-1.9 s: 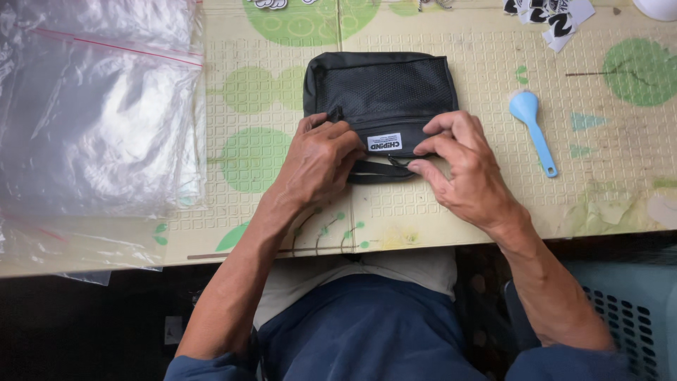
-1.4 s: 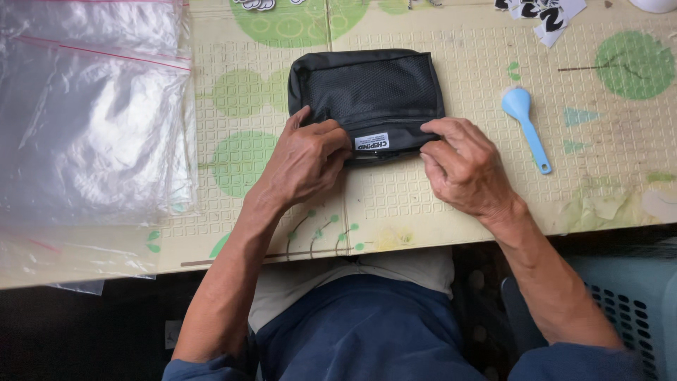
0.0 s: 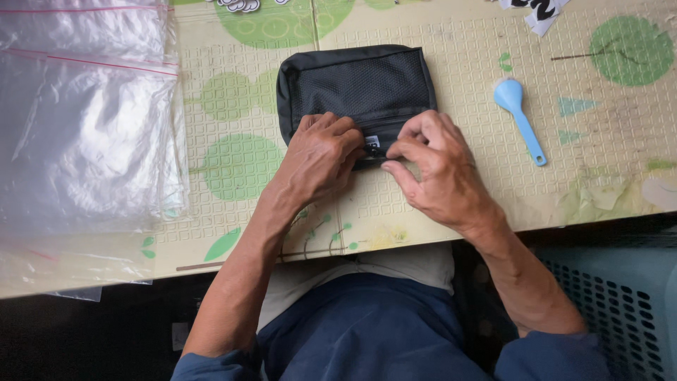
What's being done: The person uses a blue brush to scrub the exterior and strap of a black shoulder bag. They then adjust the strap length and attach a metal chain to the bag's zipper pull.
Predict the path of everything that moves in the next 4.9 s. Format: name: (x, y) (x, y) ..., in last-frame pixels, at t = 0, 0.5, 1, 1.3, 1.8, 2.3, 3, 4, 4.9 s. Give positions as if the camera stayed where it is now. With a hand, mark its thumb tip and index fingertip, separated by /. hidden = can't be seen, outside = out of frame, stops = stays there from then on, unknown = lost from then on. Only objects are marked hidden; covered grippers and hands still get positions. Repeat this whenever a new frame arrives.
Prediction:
black shoulder bag: (357, 104) (356, 104) (356, 105) (355, 106) (348, 107) (347, 106) (344, 97) stops
left hand: (356, 157)/(351, 154) (357, 152)/(350, 153) (354, 157)/(347, 152) (354, 151)/(346, 153) (345, 155)/(339, 156) (395, 186)/(382, 102) (385, 149)/(373, 89) (408, 49)/(370, 57) outside
right hand: (389, 162)/(392, 155) (375, 151)/(378, 146) (364, 145)/(369, 152) (389, 147)/(384, 151) (417, 158)/(416, 152) (389, 142)/(386, 109) (407, 50)/(402, 51) outside outside

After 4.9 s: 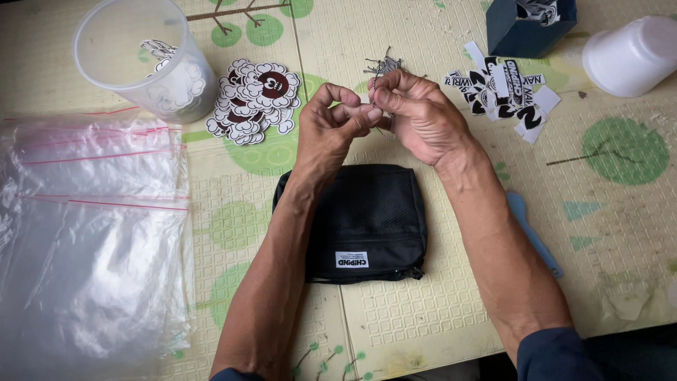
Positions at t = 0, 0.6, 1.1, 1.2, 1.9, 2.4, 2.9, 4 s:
small metal chain: (371, 104) (368, 111) (362, 110) (362, 110) (354, 113) (355, 113) (355, 112) (354, 117)
left hand: (377, 115)/(353, 106) (364, 110)/(337, 107) (360, 106)/(339, 105) (358, 105)/(337, 103) (349, 103)/(332, 96) (346, 100)/(330, 96) (348, 101)/(332, 97) (347, 101)/(319, 101)
right hand: (378, 96)/(380, 91) (370, 102)/(369, 100) (362, 105)/(365, 108) (361, 108)/(363, 111) (358, 113)/(362, 109) (365, 106)/(361, 109) (364, 102)/(359, 110) (357, 111)/(358, 116)

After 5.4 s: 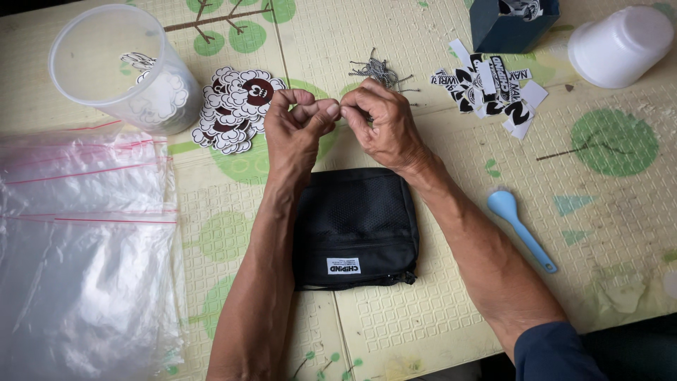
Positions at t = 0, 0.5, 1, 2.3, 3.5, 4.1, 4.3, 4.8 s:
small metal chain: (340, 107) (339, 109) (429, 212) (398, 287) (395, 287) (395, 286) (393, 288) (386, 280)
left hand: (336, 103)/(311, 96) (332, 98)/(318, 102) (390, 209)/(387, 201) (383, 265)/(384, 265) (386, 277)/(388, 270) (381, 280)/(391, 273) (380, 277)/(387, 269) (379, 275)/(376, 260)
right hand: (342, 102)/(340, 110) (346, 99)/(347, 107) (433, 210)/(435, 218) (404, 283)/(404, 291) (400, 284)/(401, 294) (402, 286)/(403, 290) (402, 290)/(400, 287) (390, 283)/(389, 279)

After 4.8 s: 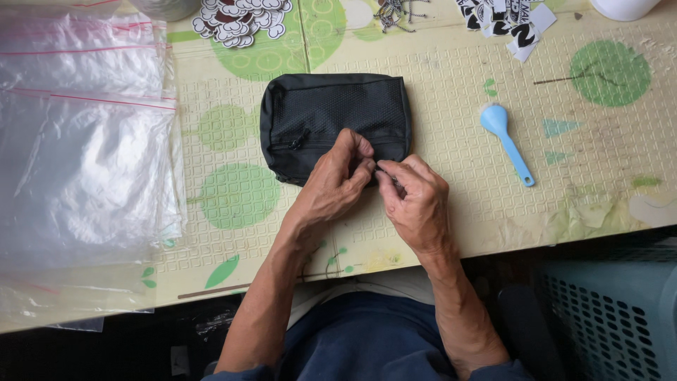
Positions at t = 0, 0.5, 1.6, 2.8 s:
left hand: (371, 163)/(370, 150) (368, 162)/(373, 150) (370, 156)/(368, 147) outside

